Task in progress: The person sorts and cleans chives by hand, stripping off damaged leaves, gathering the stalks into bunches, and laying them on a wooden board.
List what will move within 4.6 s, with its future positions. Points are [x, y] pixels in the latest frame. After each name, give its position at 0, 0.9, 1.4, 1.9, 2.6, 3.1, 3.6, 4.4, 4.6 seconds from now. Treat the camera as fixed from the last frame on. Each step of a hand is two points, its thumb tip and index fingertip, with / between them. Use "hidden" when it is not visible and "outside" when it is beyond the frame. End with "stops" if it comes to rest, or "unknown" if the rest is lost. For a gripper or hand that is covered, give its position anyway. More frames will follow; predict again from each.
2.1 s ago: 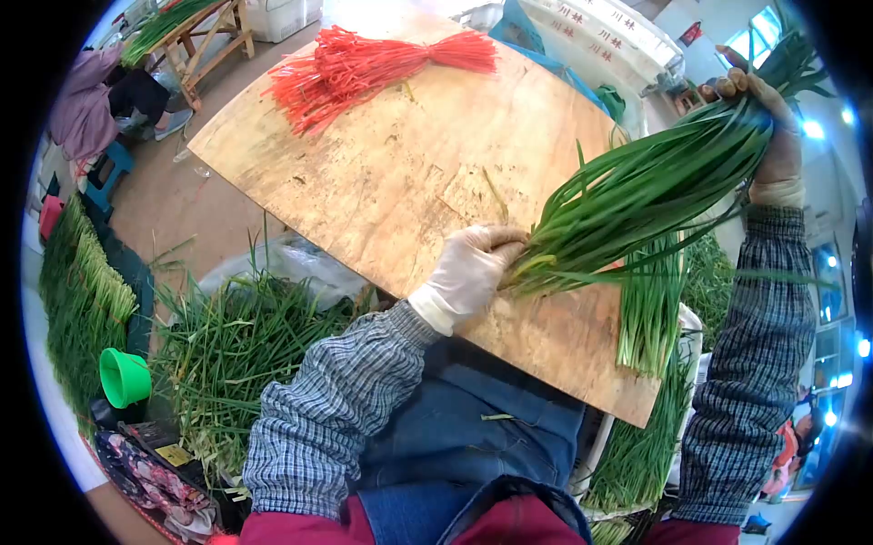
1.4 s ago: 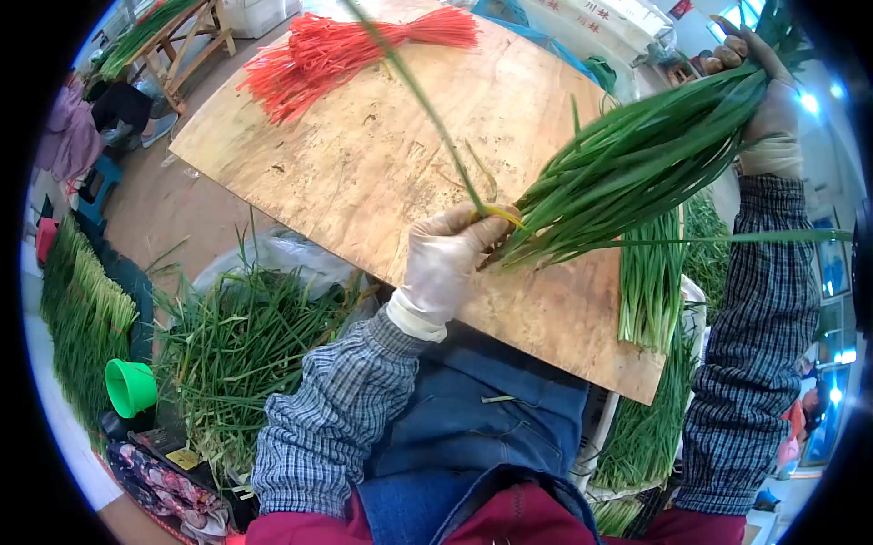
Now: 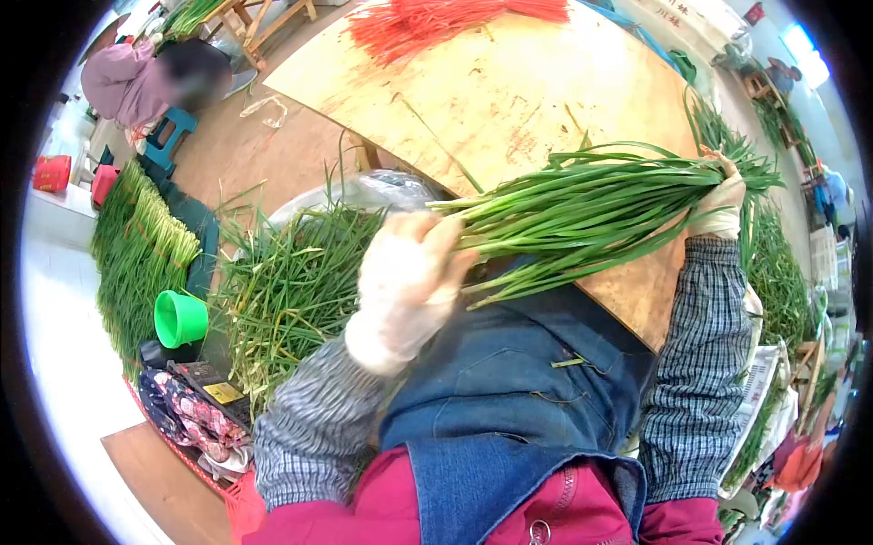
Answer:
bunch of green chives: [593, 211] [584, 213] [581, 213] [584, 213] [581, 219] [585, 216] [591, 233] stops
left hand: [455, 251]/[454, 224] [473, 263]/[475, 259] [422, 318]/[421, 296] [374, 298]/[373, 294] [480, 310]/[478, 301] [513, 288]/[500, 284] [536, 300]/[545, 302] [326, 332]/[324, 321] [474, 271]/[477, 252]
right hand: [718, 152]/[705, 144] [709, 162]/[696, 157] [711, 162]/[699, 154] [710, 164]/[697, 158] [709, 166]/[699, 160] [720, 162]/[709, 150] [719, 168]/[717, 175] [716, 167]/[708, 163] [719, 167]/[710, 159]

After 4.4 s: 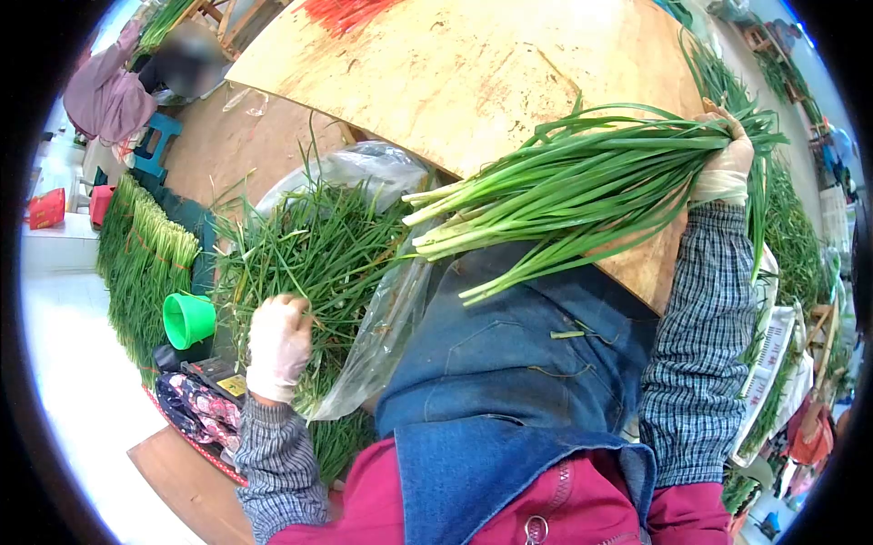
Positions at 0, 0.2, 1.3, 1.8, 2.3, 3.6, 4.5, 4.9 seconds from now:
bunch of green chives: [580, 184] [586, 187] [599, 196] [606, 204] [620, 210] [628, 223] [650, 226] [649, 226]
left hand: [309, 317]/[306, 306] [442, 240]/[441, 219] [465, 246]/[481, 228] [368, 259]/[373, 242] [492, 231]/[499, 222] [395, 274]/[420, 249] [523, 270]/[499, 249] [533, 248]/[534, 258]
right hand: [721, 110]/[711, 106] [724, 110]/[713, 100] [738, 116]/[725, 108] [751, 124]/[740, 105] [756, 135]/[734, 101] [773, 151]/[758, 114] [801, 173]/[790, 140] [804, 169]/[794, 144]

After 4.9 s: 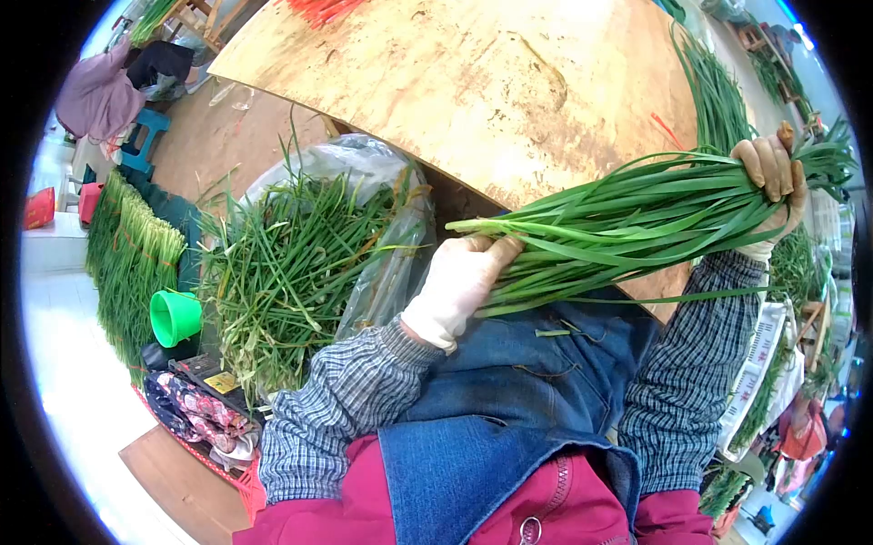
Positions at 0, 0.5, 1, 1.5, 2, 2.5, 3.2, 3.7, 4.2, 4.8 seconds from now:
bunch of green chives: [634, 221] [624, 217] [622, 219] [622, 218] [611, 210] [603, 211] [608, 214] [600, 211] [606, 191] [557, 155]
left hand: [512, 242]/[514, 253] [357, 259]/[366, 262] [452, 281]/[461, 262] [499, 241]/[496, 231] [440, 227]/[438, 220] [374, 289]/[370, 267] [447, 239]/[437, 241] [298, 277]/[293, 252] [496, 265]/[495, 240] [431, 233]/[435, 215]
right hand: [801, 164]/[791, 138] [789, 161]/[784, 144] [779, 151]/[774, 132] [775, 154]/[767, 132] [765, 140]/[755, 116] [765, 140]/[752, 113] [753, 135]/[741, 111] [750, 129]/[735, 103] [734, 80]/[711, 56] [760, 216]/[731, 210]

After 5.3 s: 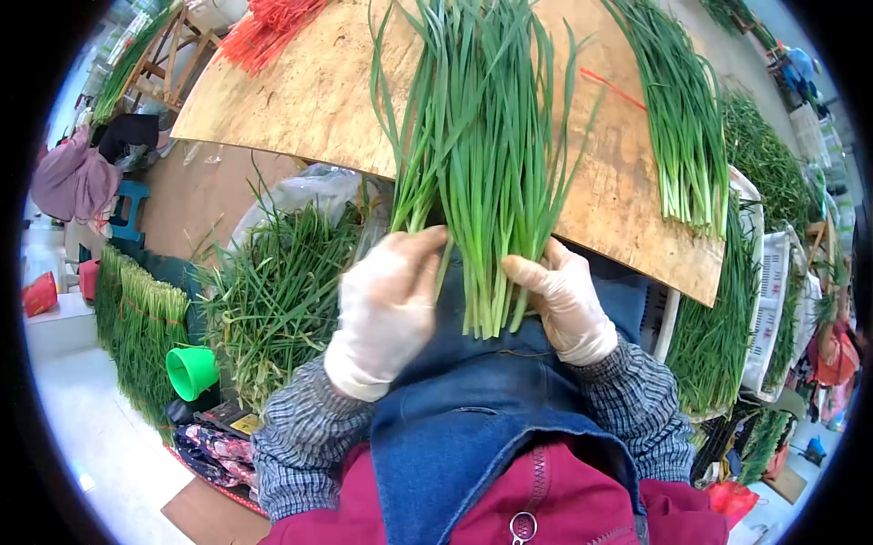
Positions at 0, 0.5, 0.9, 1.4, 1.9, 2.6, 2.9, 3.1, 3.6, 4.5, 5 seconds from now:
bunch of green chives: [484, 136] [492, 143] [497, 140] [497, 138] [496, 150] [500, 152] [500, 149] [501, 150] [503, 150] [514, 145] [511, 141]
left hand: [425, 258]/[438, 230] [382, 207]/[392, 177] [542, 275]/[521, 271] [487, 284]/[482, 286] [376, 321]/[376, 315] [446, 253]/[437, 249] [493, 251]/[485, 236] [511, 253]/[506, 242] [498, 248]/[502, 241] [510, 213]/[507, 227] [509, 255]/[514, 250]
right hand: [508, 260]/[505, 236] [554, 246]/[514, 234] [557, 245]/[527, 245] [553, 244]/[516, 242] [561, 242]/[512, 236] [522, 270]/[498, 253] [536, 272]/[509, 252] [539, 271]/[512, 252] [524, 261]/[509, 246] [539, 260]/[522, 244] [533, 255]/[517, 243]

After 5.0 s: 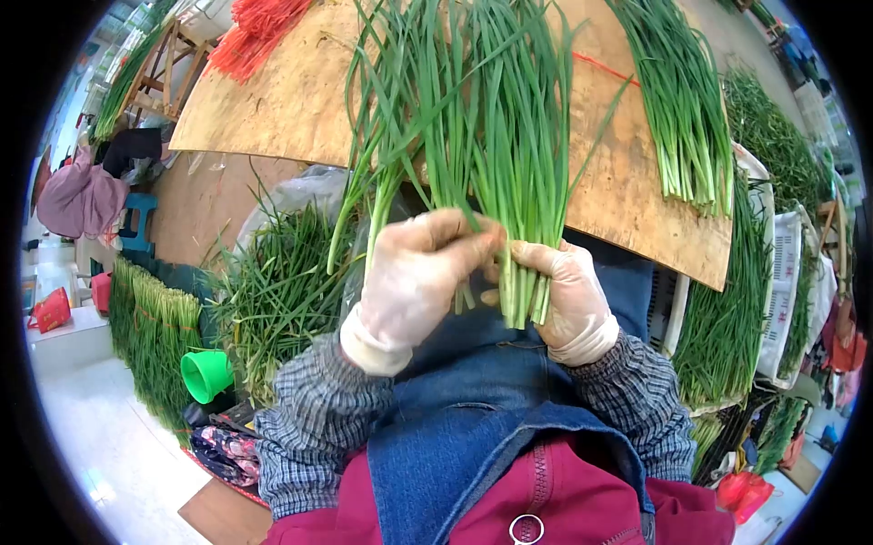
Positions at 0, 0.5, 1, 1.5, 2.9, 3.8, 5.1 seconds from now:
bunch of green chives: [491, 125] [487, 134] [493, 123] [496, 122] [493, 128] [463, 127] [410, 119]
left hand: [486, 242]/[493, 237] [350, 286]/[362, 281] [413, 288]/[424, 288] [505, 326]/[499, 317] [297, 297]/[306, 299] [431, 252]/[430, 245] [347, 220]/[385, 175]
right hand: [518, 241]/[501, 230] [500, 244]/[487, 248] [521, 252]/[513, 239] [519, 245]/[509, 238] [515, 248]/[501, 242] [450, 249]/[433, 238] [400, 307]/[388, 273]

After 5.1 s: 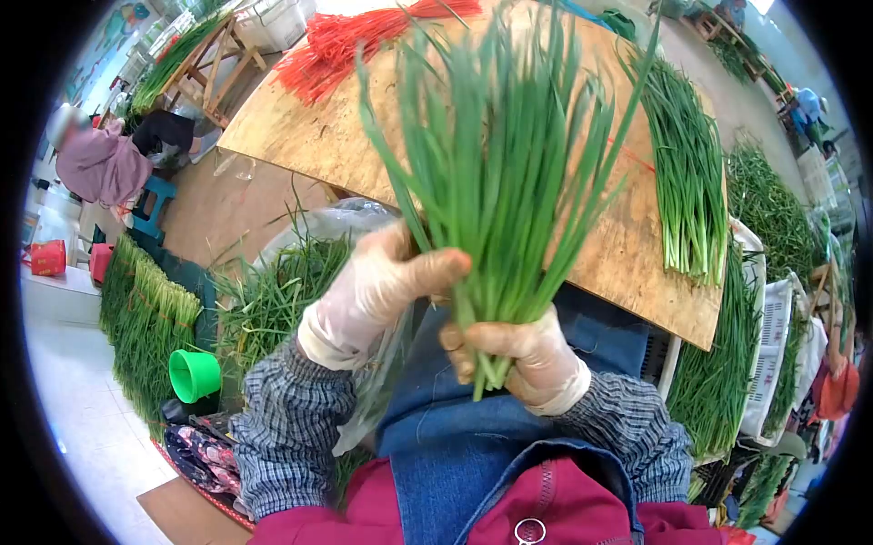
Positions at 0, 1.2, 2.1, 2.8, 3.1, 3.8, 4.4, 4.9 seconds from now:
bunch of green chives: [502, 191] [534, 106] [693, 113] [669, 167] [665, 160] [661, 163] stops
left hand: [463, 259]/[467, 229] [550, 226]/[517, 134] [754, 123]/[720, 117] [698, 168]/[683, 169] [689, 151]/[670, 168] [676, 226]/[665, 232] [356, 144]/[346, 131] [649, 252]/[651, 247]
right hand: [471, 333]/[454, 306] [548, 132]/[526, 102] [729, 73]/[710, 71] [698, 149]/[709, 153] [674, 157]/[705, 120] [655, 179]/[670, 136] [652, 176]/[669, 134] [832, 296]/[830, 280]

